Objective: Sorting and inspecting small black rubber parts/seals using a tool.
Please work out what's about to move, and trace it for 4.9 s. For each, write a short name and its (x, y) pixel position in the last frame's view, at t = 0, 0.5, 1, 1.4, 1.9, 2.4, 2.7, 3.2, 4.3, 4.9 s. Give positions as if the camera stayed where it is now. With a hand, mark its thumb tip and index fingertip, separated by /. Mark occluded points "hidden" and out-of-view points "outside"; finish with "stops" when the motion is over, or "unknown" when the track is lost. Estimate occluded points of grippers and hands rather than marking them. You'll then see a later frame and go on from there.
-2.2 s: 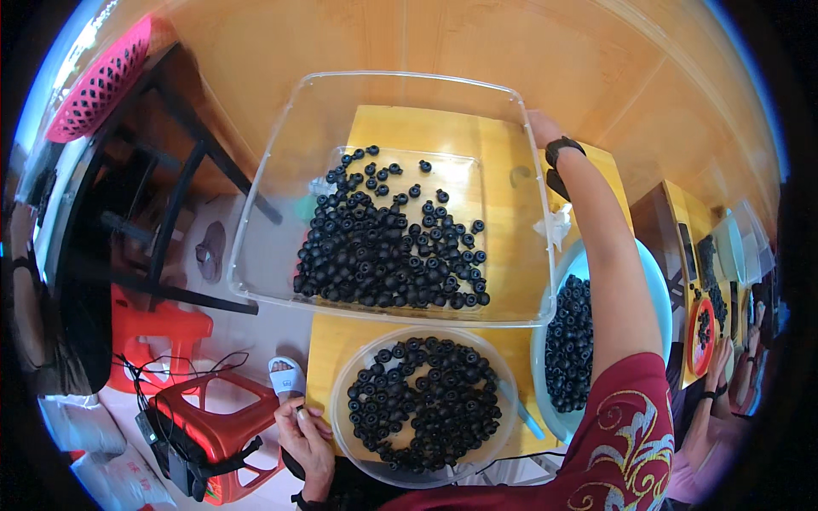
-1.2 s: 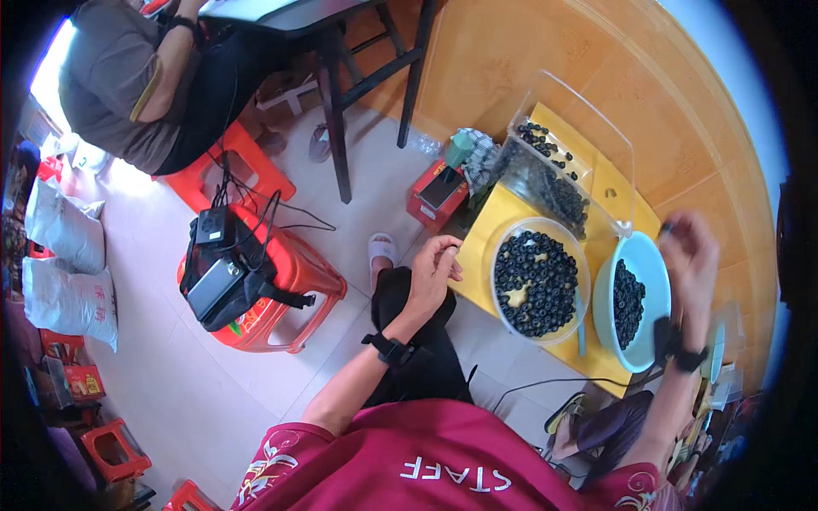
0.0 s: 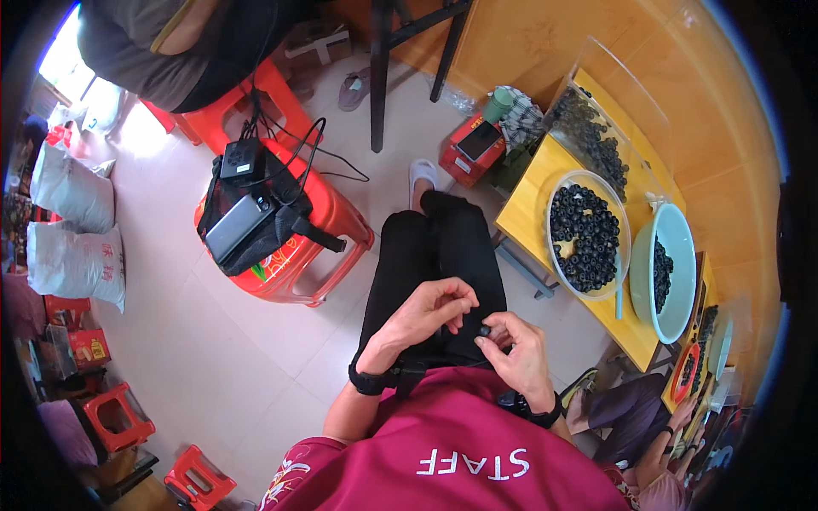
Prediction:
small black rubber seal: (484, 331) (453, 300) (458, 290) (428, 291) (452, 296) (435, 256) (413, 269) (418, 268) (411, 263) (428, 279)
left hand: (467, 302)/(472, 303) (458, 307)/(452, 300) (457, 296)/(459, 292) (424, 293)/(431, 289) (446, 294)/(449, 289) (436, 252)/(436, 256) (409, 259)/(412, 264) (412, 262)/(417, 268) (408, 256)/(415, 261) (424, 271)/(431, 274)
right hand: (483, 339)/(489, 324) (455, 310)/(461, 298) (457, 300)/(465, 284) (461, 326)/(468, 305) (461, 331)/(462, 317) (460, 315)/(455, 307) (458, 313)/(456, 305) (464, 314)/(462, 305) (457, 310)/(457, 301) (456, 295)/(450, 289)

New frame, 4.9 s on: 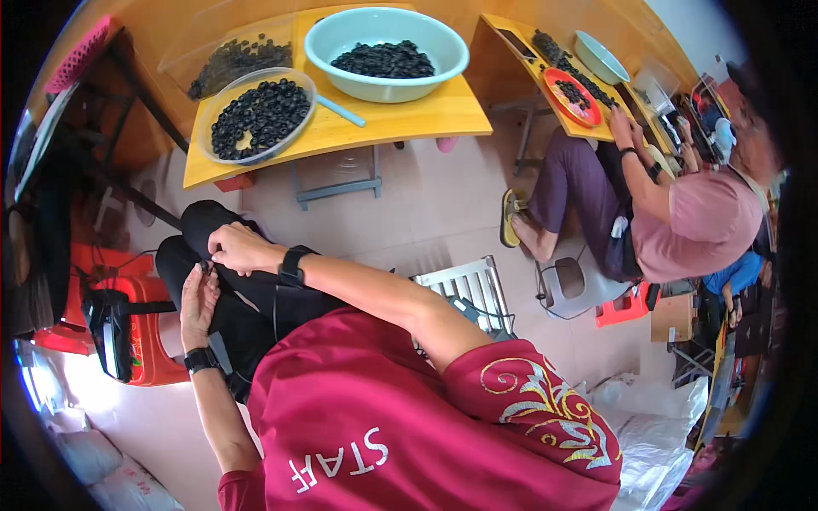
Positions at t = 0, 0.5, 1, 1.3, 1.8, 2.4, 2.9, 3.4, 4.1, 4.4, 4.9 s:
small black rubber seal: (206, 266) (202, 263) (198, 260) (199, 250) (196, 241) (228, 226) (344, 151) (336, 137) (336, 137) (336, 137) hidden
small black rubber seal: hidden hidden hidden hidden hidden (274, 194) (344, 132) stops
left hand: (196, 263)/(207, 261) (191, 273)/(202, 267) (188, 257)/(201, 255) (189, 247)/(197, 243) (186, 240)/(196, 233) (223, 227)/(230, 221) (341, 153)/(338, 149) (339, 141)/(329, 133) (338, 141)/(325, 123) (336, 151)/(328, 129) (344, 149)/(339, 140)
right hand: (219, 256)/(219, 257) (221, 248)/(224, 253) (217, 254)/(212, 241) (208, 255)/(200, 238) (204, 246)/(206, 239) (278, 205)/(274, 188) (349, 139)/(352, 130) (352, 139)/(354, 125) (355, 141)/(357, 127) (355, 139)/(356, 128) (359, 136)/(357, 124)

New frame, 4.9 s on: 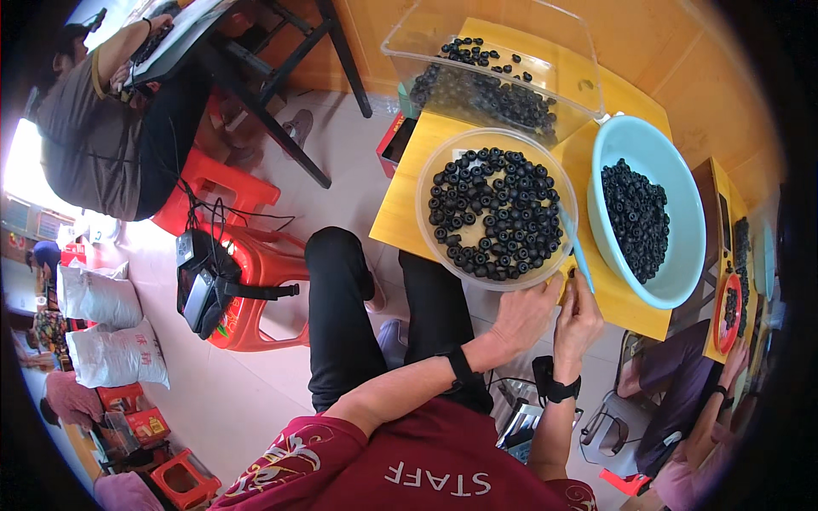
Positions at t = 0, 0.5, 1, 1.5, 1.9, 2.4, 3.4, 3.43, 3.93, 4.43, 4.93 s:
thin metal pick tool: hidden hidden hidden (254, 245) hidden hidden (269, 191) (266, 180) hidden hidden hidden
left hand: (554, 292)/(555, 280) (482, 324)/(491, 307) (369, 277)/(368, 263) (243, 205)/(256, 197) (266, 199)/(281, 195) (316, 199)/(329, 201) (267, 169)/(274, 162) (261, 156)/(268, 148) (310, 105)/(314, 106) (346, 110)/(347, 111) (357, 112)/(358, 114)
right hand: (574, 286)/(579, 272) (580, 281)/(585, 264) (583, 269)/(585, 255) (579, 266)/(587, 247) (446, 344)/(450, 324) (365, 385)/(369, 379) (351, 338)/(352, 320) (359, 338)/(360, 318) (384, 257)/(390, 218) (382, 217)/(381, 189) (392, 283)/(407, 258)

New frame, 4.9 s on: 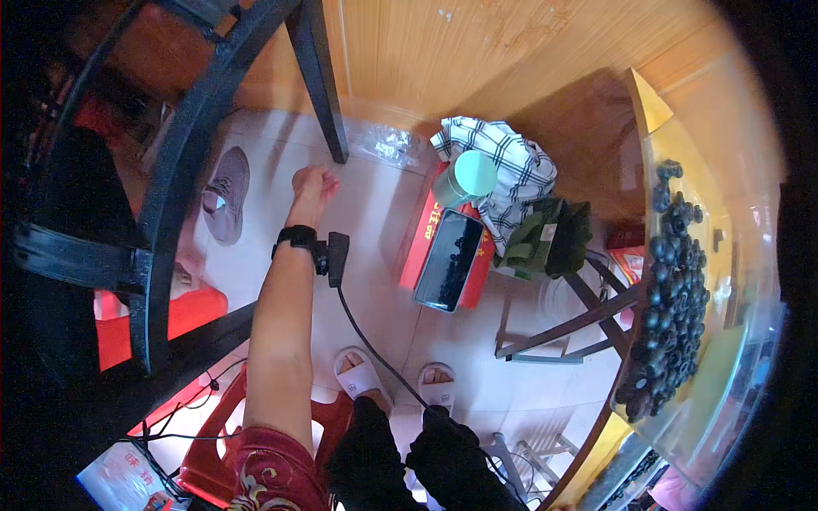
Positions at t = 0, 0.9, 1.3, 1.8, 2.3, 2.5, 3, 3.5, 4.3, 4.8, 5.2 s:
crumpled clear plastic bag: (383, 144) (387, 147) (379, 173) (369, 222) (378, 217) stops
left hand: (322, 166)/(322, 167) (387, 166)/(367, 153) (393, 202)/(394, 201) (361, 225)/(357, 223) (371, 158)/(364, 142) (355, 157)/(350, 136) (360, 141)/(345, 125) (361, 160)/(356, 136) (341, 208)/(326, 174) (333, 303)/(307, 240) outside/(271, 466)
right hand: outside (562, 510)/(573, 492) outside/(567, 495) outside/(550, 504) outside/(542, 505) (541, 509)/(542, 501) (549, 498)/(546, 494) outside outside outside/(561, 510) outside/(545, 502)

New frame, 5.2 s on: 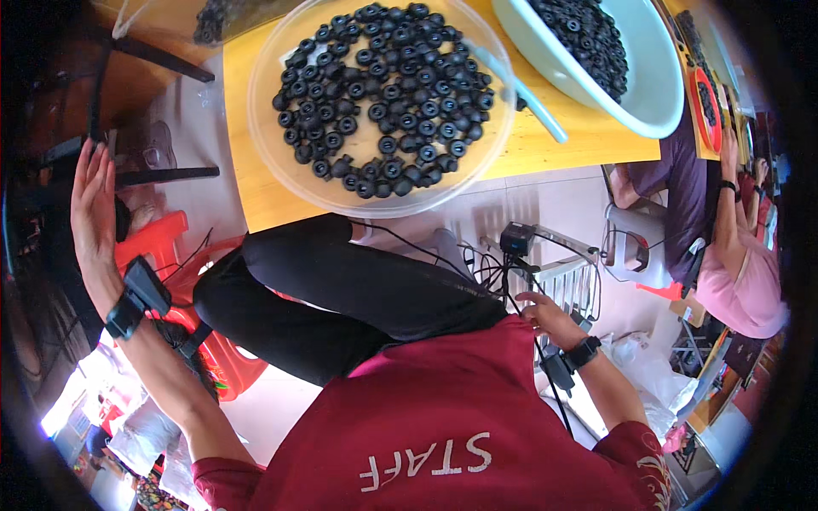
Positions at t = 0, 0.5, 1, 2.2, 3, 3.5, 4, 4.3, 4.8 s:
black electronic box with cables: (516, 239) (516, 239) hidden (553, 209) (551, 197) (594, 250) (569, 285) (567, 290) (584, 300)
left hand: (98, 170)/(94, 143) (74, 220)/(70, 178) unknown
right hand: (526, 314)/(516, 299) (488, 272)/(489, 285) (501, 239)/(510, 211) (551, 223)/(562, 190) (547, 214)/(566, 178) (584, 264)/(614, 230) (561, 301)/(594, 276) (558, 311)/(591, 279) (495, 226)/(509, 165)

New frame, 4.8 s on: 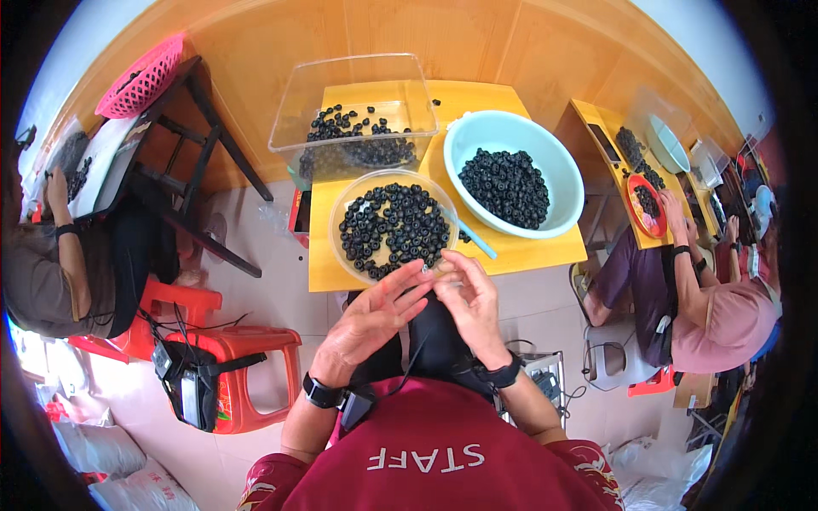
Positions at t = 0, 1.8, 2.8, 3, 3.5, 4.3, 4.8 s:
small black rubber seal: hidden hidden hidden hidden (440, 211) (444, 214) (415, 252)
thin metal pick tool: (435, 271) (477, 259) (478, 254) (478, 253) (477, 253) (477, 251) (484, 253)
left hand: (402, 322)/(418, 265) (440, 266)/(450, 256) (454, 238)/(452, 238) (451, 229)/(454, 231) (438, 211)/(440, 205) (438, 215)/(438, 210) (418, 261)/(411, 243)
right hand: (439, 288)/(445, 259) (479, 244)/(478, 241) (485, 243)/(485, 241) stops

